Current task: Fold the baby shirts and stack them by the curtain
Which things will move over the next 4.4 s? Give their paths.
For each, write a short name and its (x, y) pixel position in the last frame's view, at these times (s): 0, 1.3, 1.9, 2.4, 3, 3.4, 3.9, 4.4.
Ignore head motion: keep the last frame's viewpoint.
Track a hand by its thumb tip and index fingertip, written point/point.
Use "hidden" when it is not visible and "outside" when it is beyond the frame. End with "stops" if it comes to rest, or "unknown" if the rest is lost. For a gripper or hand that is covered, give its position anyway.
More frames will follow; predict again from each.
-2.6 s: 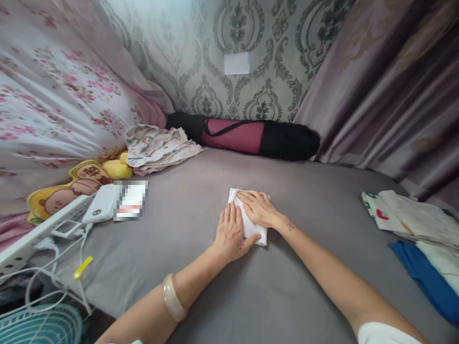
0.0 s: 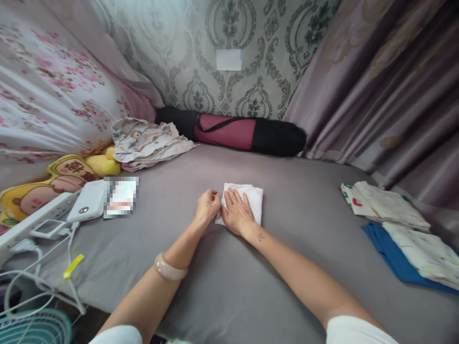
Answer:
folded white baby shirt: (242, 204) (255, 194) (260, 204) (256, 206) (253, 206) (260, 206) stops
left hand: (218, 195)/(219, 195) (251, 216)/(249, 196) (244, 226)/(260, 220) (250, 206)/(250, 192) (246, 199)/(246, 191) (232, 195)/(233, 190) (237, 199)/(235, 194) (255, 199)/(249, 200)
right hand: (221, 206)/(224, 192) (262, 191)/(260, 188) (272, 213)/(274, 206) (260, 197)/(259, 183) (254, 197)/(255, 185) (235, 207)/(236, 193) (244, 201)/(241, 188) (272, 202)/(272, 200)

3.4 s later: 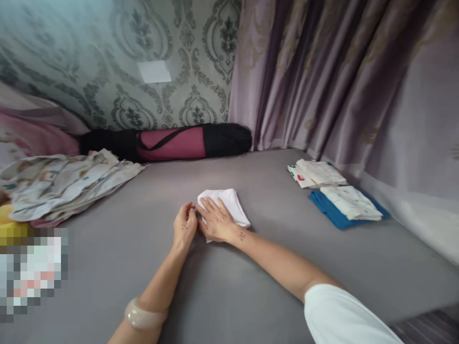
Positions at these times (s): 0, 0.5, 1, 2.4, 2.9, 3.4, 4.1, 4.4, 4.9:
folded white baby shirt: (223, 211) (224, 213) (225, 212) (255, 206) (345, 169) (325, 173) (322, 172) (323, 172) (329, 169)
left hand: (193, 209)/(194, 203) (199, 212)/(197, 207) (214, 207)/(211, 209) (206, 210)/(211, 204) (204, 212)/(208, 205) (205, 212)/(205, 205) (207, 210)/(205, 205) (207, 212)/(207, 206) (207, 212)/(209, 206)
right hand: (197, 222)/(196, 206) (205, 212)/(201, 200) (235, 202)/(236, 200) (262, 202)/(257, 194) (353, 170)/(345, 168) (337, 169)/(333, 167) (339, 170)/(338, 166) (339, 173)/(337, 173) (315, 167)/(312, 163)

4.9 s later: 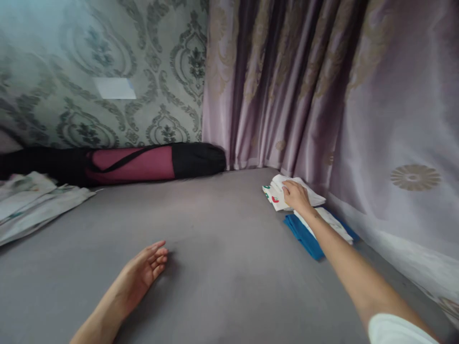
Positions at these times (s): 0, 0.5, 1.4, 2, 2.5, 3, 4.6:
lion-print long-sleeve baby shirt: (18, 189) (18, 189) outside outside (81, 219) (146, 229) (171, 234)
left hand: (160, 252)/(164, 243) (162, 249)/(162, 243) outside outside (8, 161)/outside (140, 199)/(143, 172) (137, 201)/(139, 211)
right hand: (285, 188)/(282, 183) (209, 223)/(206, 218) (189, 239)/(181, 233) (187, 239)/(178, 234) (186, 239)/(175, 236) (161, 244)/(161, 249) (192, 221)/(186, 214)

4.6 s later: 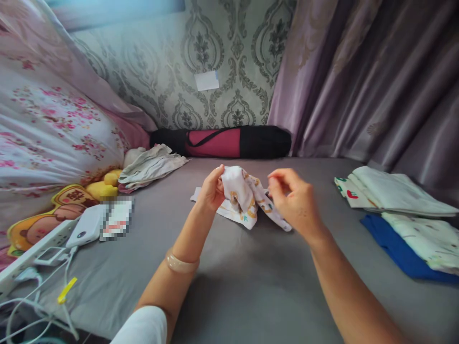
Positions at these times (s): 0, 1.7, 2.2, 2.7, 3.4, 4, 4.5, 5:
lion-print long-sleeve baby shirt: (242, 197) (264, 198) (265, 195) (249, 172) (252, 170) (250, 166) (245, 170) (247, 174)
right hand: (269, 185)/(263, 179) (276, 179)/(278, 168) (287, 172)/(287, 168) (296, 139)/(296, 138) (304, 123)/(301, 122) (304, 115)/(302, 118) (296, 129)/(294, 133) (294, 129)/(296, 133)

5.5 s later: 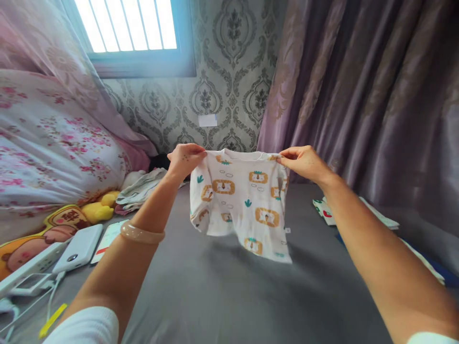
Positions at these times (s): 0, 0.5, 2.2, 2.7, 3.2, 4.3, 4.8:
lion-print long-sleeve baby shirt: (244, 199) (248, 184) (243, 185) (246, 184) (244, 175) (248, 196) (241, 243)
right hand: (273, 162)/(276, 164) (271, 151)/(274, 153) (278, 156)/(276, 156) (273, 153)/(273, 156) (275, 151)/(275, 154) (303, 158)/(304, 159) (278, 179)/(279, 179)

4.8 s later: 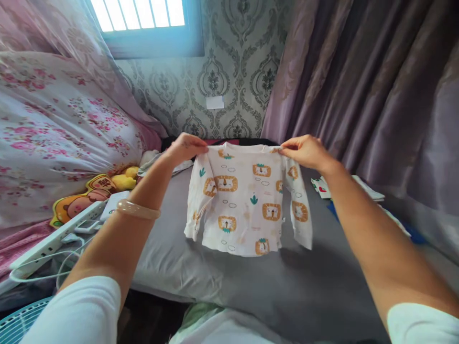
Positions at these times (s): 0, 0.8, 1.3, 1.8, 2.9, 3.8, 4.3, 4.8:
lion-print long-sleeve baby shirt: (245, 199) (244, 208) (243, 203) (243, 206) (242, 201) stops
left hand: (207, 144)/(205, 144) (220, 175)/(222, 176) (222, 172)/(223, 173) (227, 173)/(226, 177) (241, 175)/(242, 176) (262, 187)/(264, 183) (266, 183)/(265, 182) (266, 184)/(265, 181)
right hand: (279, 149)/(279, 150) (263, 176)/(261, 177) (260, 176)/(260, 178) (256, 176)/(256, 180) (268, 176)/(272, 185) (304, 183)/(306, 185) (309, 179)/(310, 181) (310, 187)/(309, 187)

